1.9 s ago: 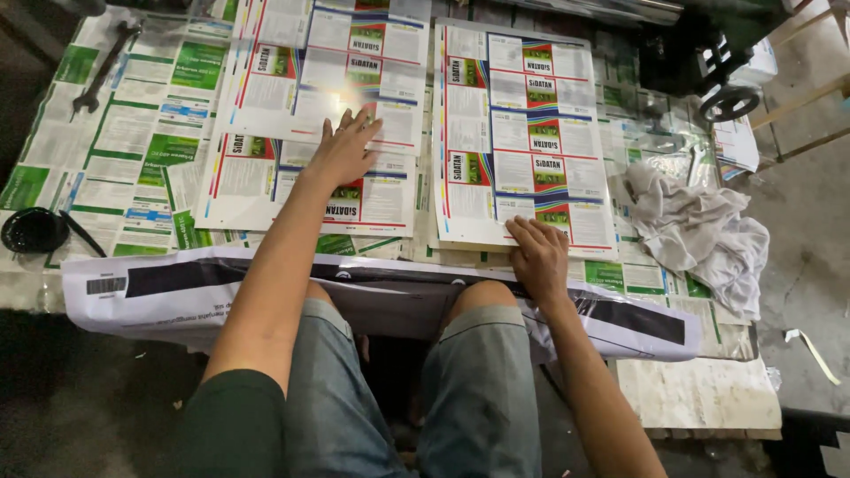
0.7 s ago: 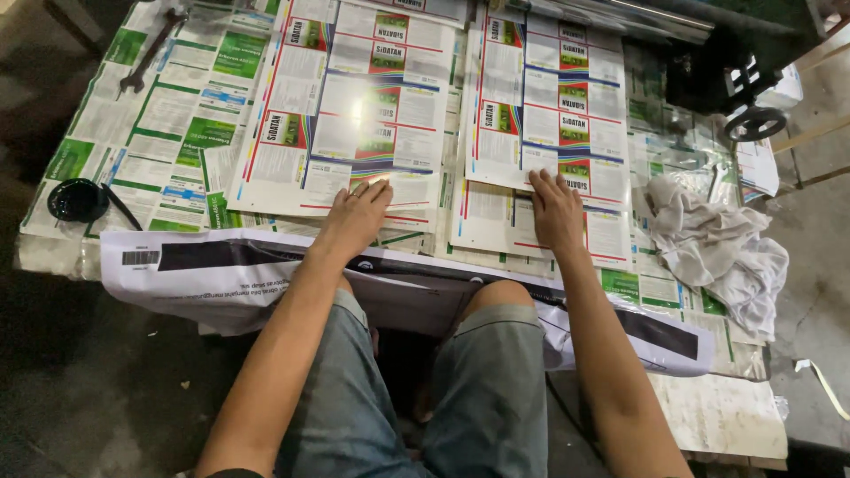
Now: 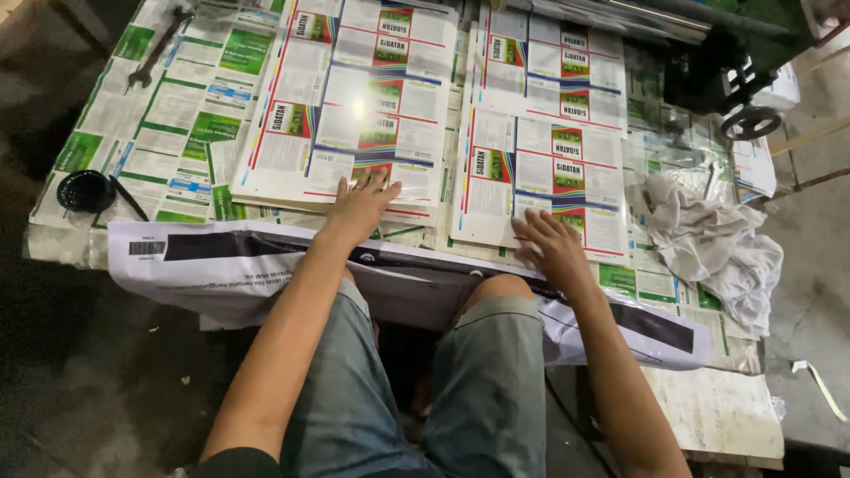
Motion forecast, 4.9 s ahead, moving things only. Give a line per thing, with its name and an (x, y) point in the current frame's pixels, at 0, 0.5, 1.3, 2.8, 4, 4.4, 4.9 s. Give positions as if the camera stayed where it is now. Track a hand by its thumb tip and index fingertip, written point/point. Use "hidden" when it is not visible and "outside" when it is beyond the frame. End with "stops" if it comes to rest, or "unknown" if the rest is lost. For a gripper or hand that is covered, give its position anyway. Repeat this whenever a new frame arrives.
printed label sheet: (352, 96) (353, 73) (368, 54) hidden hidden hidden hidden
printed label sheet: hidden hidden (319, 173) (352, 106) (379, 96) (378, 76) (373, 37)
printed label sheet: (542, 166) (542, 166) (548, 108) (536, 78) (572, 47) hidden hidden
printed label sheet: hidden hidden hidden (527, 205) (527, 205) (550, 143) (545, 131)
left hand: (378, 207)/(398, 185) (385, 187)/(400, 168) (395, 157)/(407, 132) (391, 197)/(382, 197) (396, 199)/(386, 194) (391, 176)/(400, 171) (402, 141)/(409, 121)
right hand: (514, 257)/(515, 219) (521, 253)/(524, 230) (547, 230)/(538, 214) (537, 174)/(532, 152) (515, 250)/(522, 223) (524, 256)/(525, 240) (515, 235)/(535, 231)

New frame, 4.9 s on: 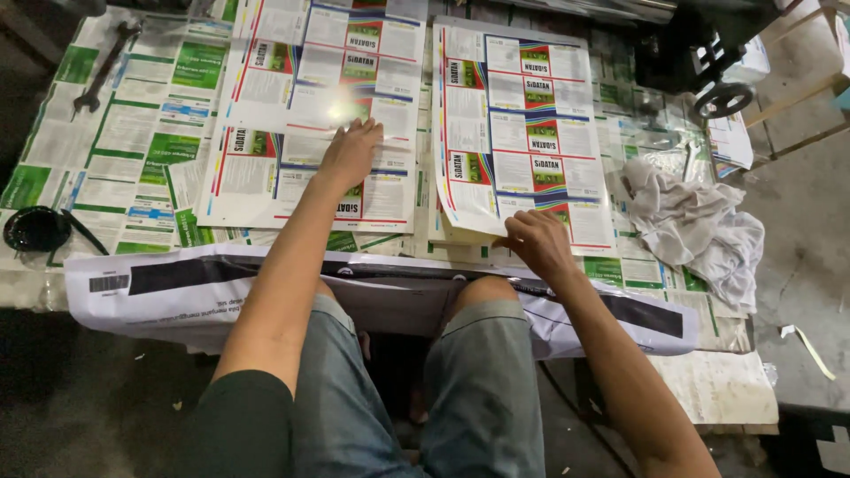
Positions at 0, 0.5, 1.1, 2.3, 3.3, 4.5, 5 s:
printed label sheet: (329, 46) (331, 25) (331, 25) hidden hidden hidden hidden
printed label sheet: (299, 173) (299, 173) (297, 138) (318, 130) (319, 57) outside hidden
printed label sheet: hidden hidden hidden hidden (291, 175) (312, 99) (308, 96)
printed label sheet: (518, 130) (544, 143) (529, 114) (533, 62) hidden hidden hidden
printed label sheet: hidden hidden (507, 228) (524, 156) (527, 126) (518, 88) (522, 56)
left hand: (374, 149)/(379, 128) (370, 240)/(366, 195) (355, 226)/(365, 207) (358, 222)/(369, 200) (359, 170)/(364, 131) (360, 208)/(362, 199) (358, 211)/(367, 191)
right hand: (496, 240)/(516, 234) (525, 242)/(519, 225) (513, 217)/(507, 195) (520, 252)/(512, 236) (547, 203)/(543, 188) (509, 187)/(502, 165) (492, 250)/(499, 199)

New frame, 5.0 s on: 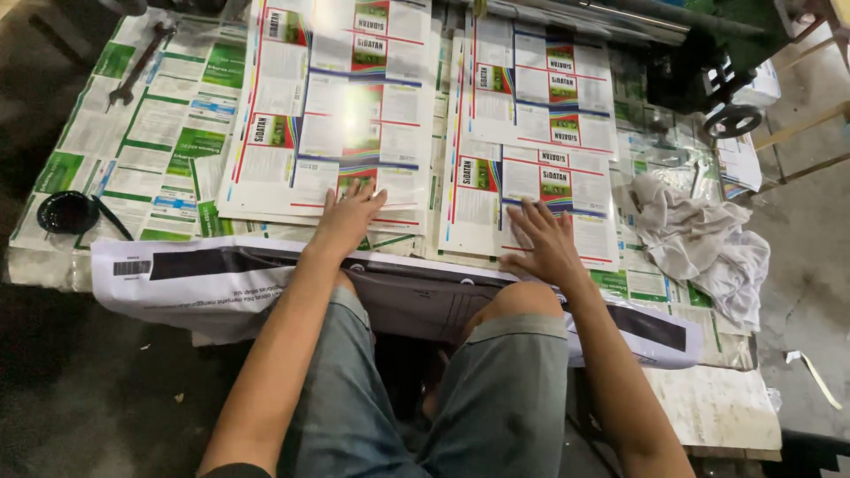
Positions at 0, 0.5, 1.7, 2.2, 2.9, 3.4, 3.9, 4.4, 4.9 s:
printed label sheet: (335, 96) (342, 95) (374, 30) (374, 30) hidden hidden hidden hidden hidden
printed label sheet: hidden hidden (355, 139) (355, 139) (363, 121) (364, 103) (355, 103) (344, 84) (351, 53)
printed label sheet: (529, 183) (549, 171) (558, 130) (575, 157) (560, 121) (547, 89) (548, 61) (548, 61) hidden
printed label sheet: hidden hidden hidden hidden hidden (556, 203) (556, 203) (549, 160) (540, 120)
left hand: (373, 210)/(383, 191) (375, 205)/(383, 188) (397, 209)/(389, 161) (394, 233)/(391, 205) (393, 221)/(380, 220) (387, 192)/(388, 182) (377, 207)/(376, 201) (379, 181)/(381, 172) (384, 151)/(385, 142)
right hand: (503, 255)/(512, 206) (520, 256)/(521, 243) (544, 238)/(540, 215) (527, 244)/(527, 222) (522, 209)/(523, 186) (515, 188)/(523, 162) (509, 252)/(514, 223) (521, 251)/(517, 243) (525, 237)/(539, 237)

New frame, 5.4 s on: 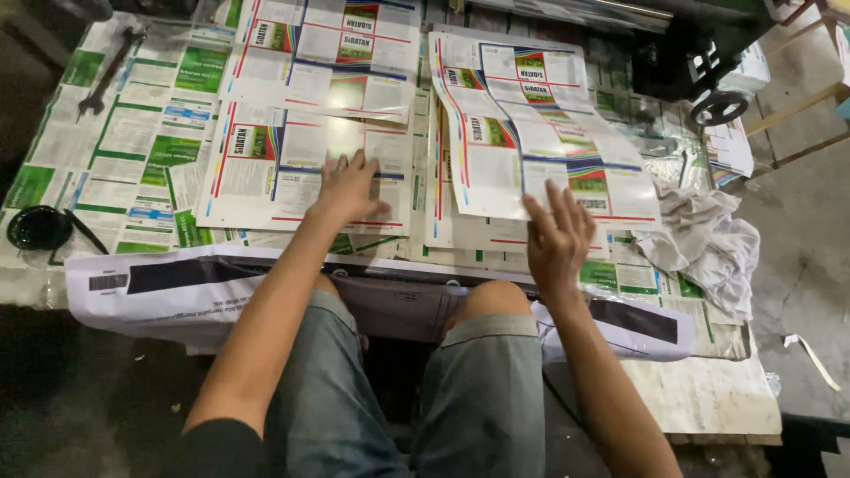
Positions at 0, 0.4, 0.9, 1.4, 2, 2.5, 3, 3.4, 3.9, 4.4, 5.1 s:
printed label sheet: (312, 153) (312, 153) (336, 124) (329, 98) (345, 120) (359, 98) (350, 63) (324, 33) (324, 33) (324, 33) hidden
printed label sheet: hidden hidden hidden hidden hidden hidden (307, 183) (307, 183) (307, 183) (293, 130) (308, 112)
printed label sheet: (538, 130) (539, 144) (541, 102) (534, 80) (558, 54) (558, 54) hidden hidden hidden hidden hidden
printed label sheet: hidden hidden hidden (551, 202) (551, 202) (585, 176) (551, 141) (532, 151) (525, 155) (512, 95) (517, 58)
left hand: (386, 213)/(376, 163) (375, 231)/(374, 195) (365, 221)/(373, 204) (365, 212)/(373, 194) (373, 214)/(382, 194) (372, 191)/(380, 175) (359, 171)/(382, 147) (381, 216)/(377, 170) (372, 227)/(373, 203) (369, 217)/(371, 206) (363, 212)/(378, 191)
right hand: (533, 216)/(527, 197) (516, 236)/(511, 214) (512, 207)/(512, 183) (507, 172)/(509, 148) (510, 254)/(514, 225) (519, 252)/(520, 236) (524, 245)/(523, 230) (532, 243)/(526, 221) (528, 241)/(524, 219) (523, 192)/(520, 169) (504, 252)/(509, 207)

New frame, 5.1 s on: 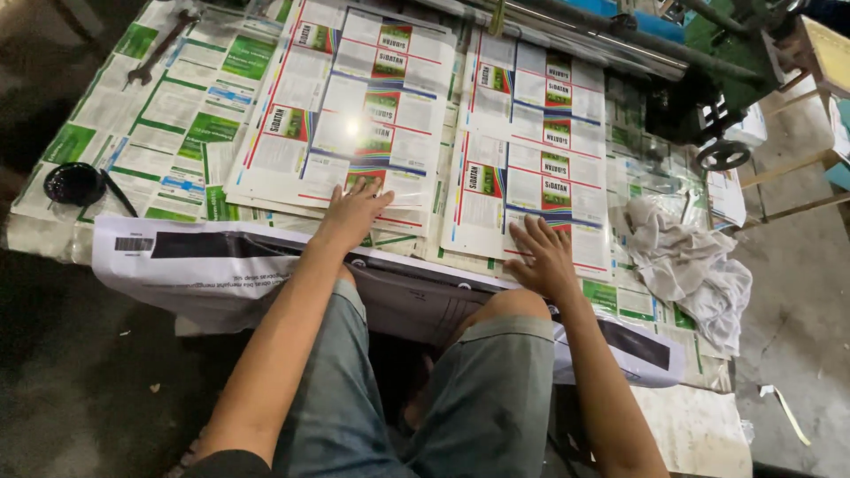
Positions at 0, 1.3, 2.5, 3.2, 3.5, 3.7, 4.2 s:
printed label sheet: (348, 106) (374, 53) hidden hidden hidden hidden hidden
printed label sheet: hidden (342, 141) (353, 114) (363, 105) (374, 115) (386, 108) (393, 87)
printed label sheet: (529, 186) (546, 147) (543, 133) (555, 93) (555, 93) (555, 93) hidden
printed label sheet: hidden hidden hidden (552, 191) (552, 191) (552, 191) (558, 166)
left hand: (375, 211)/(392, 194) (396, 175)/(404, 144) (371, 220)/(380, 200) (369, 221)/(389, 198) (379, 217)/(391, 198) (382, 211)/(393, 193) (383, 176)/(393, 163)
right hand: (504, 266)/(514, 224) (533, 243)/(535, 243) (513, 225)/(517, 203) (496, 269)/(506, 225) (514, 269)/(517, 242) (515, 272)/(518, 246) (528, 265)/(529, 264)

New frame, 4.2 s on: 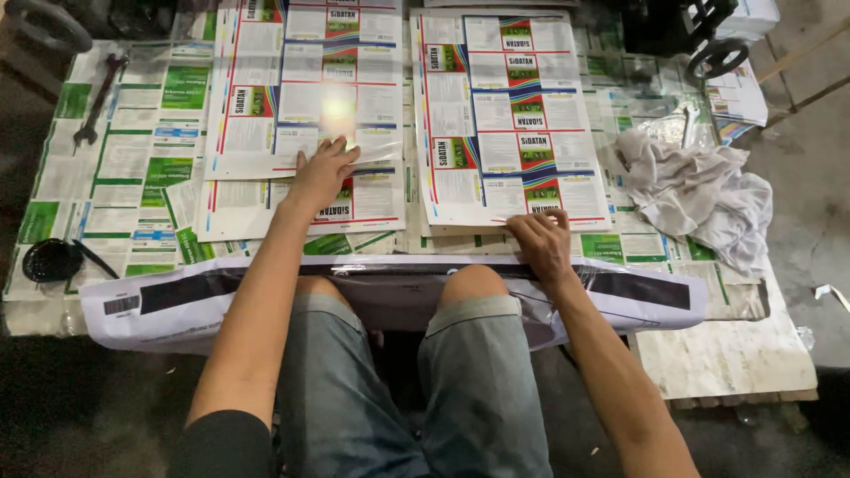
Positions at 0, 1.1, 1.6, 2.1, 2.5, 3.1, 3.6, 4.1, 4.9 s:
printed label sheet: (312, 77) (263, 24) (263, 24) hidden hidden hidden hidden hidden hidden
printed label sheet: (279, 202) (279, 202) (240, 150) (260, 137) (269, 121) (287, 107) (304, 94) (309, 69) (286, 31)
printed label sheet: (507, 117) (497, 111) (500, 107) (500, 111) (498, 75) (507, 47) (507, 47) hidden hidden
printed label sheet: hidden hidden hidden hidden hidden (508, 146) (508, 146) (507, 103) (514, 119)
left hand: (349, 168)/(357, 152) (372, 225)/(357, 181) (377, 223)/(361, 180) (352, 207)/(359, 197) (363, 206)/(361, 189) (356, 204)/(366, 184) (355, 191)/(364, 172) (354, 163)/(365, 147) (369, 229)/(361, 187)
right hand: (511, 225)/(511, 224) (518, 195)/(539, 201) (528, 187)/(548, 190) (509, 217)/(501, 192) (499, 181)/(490, 158) (494, 198)/(500, 158) (501, 231)/(505, 200) (510, 217)/(507, 203) (533, 203)/(523, 186)

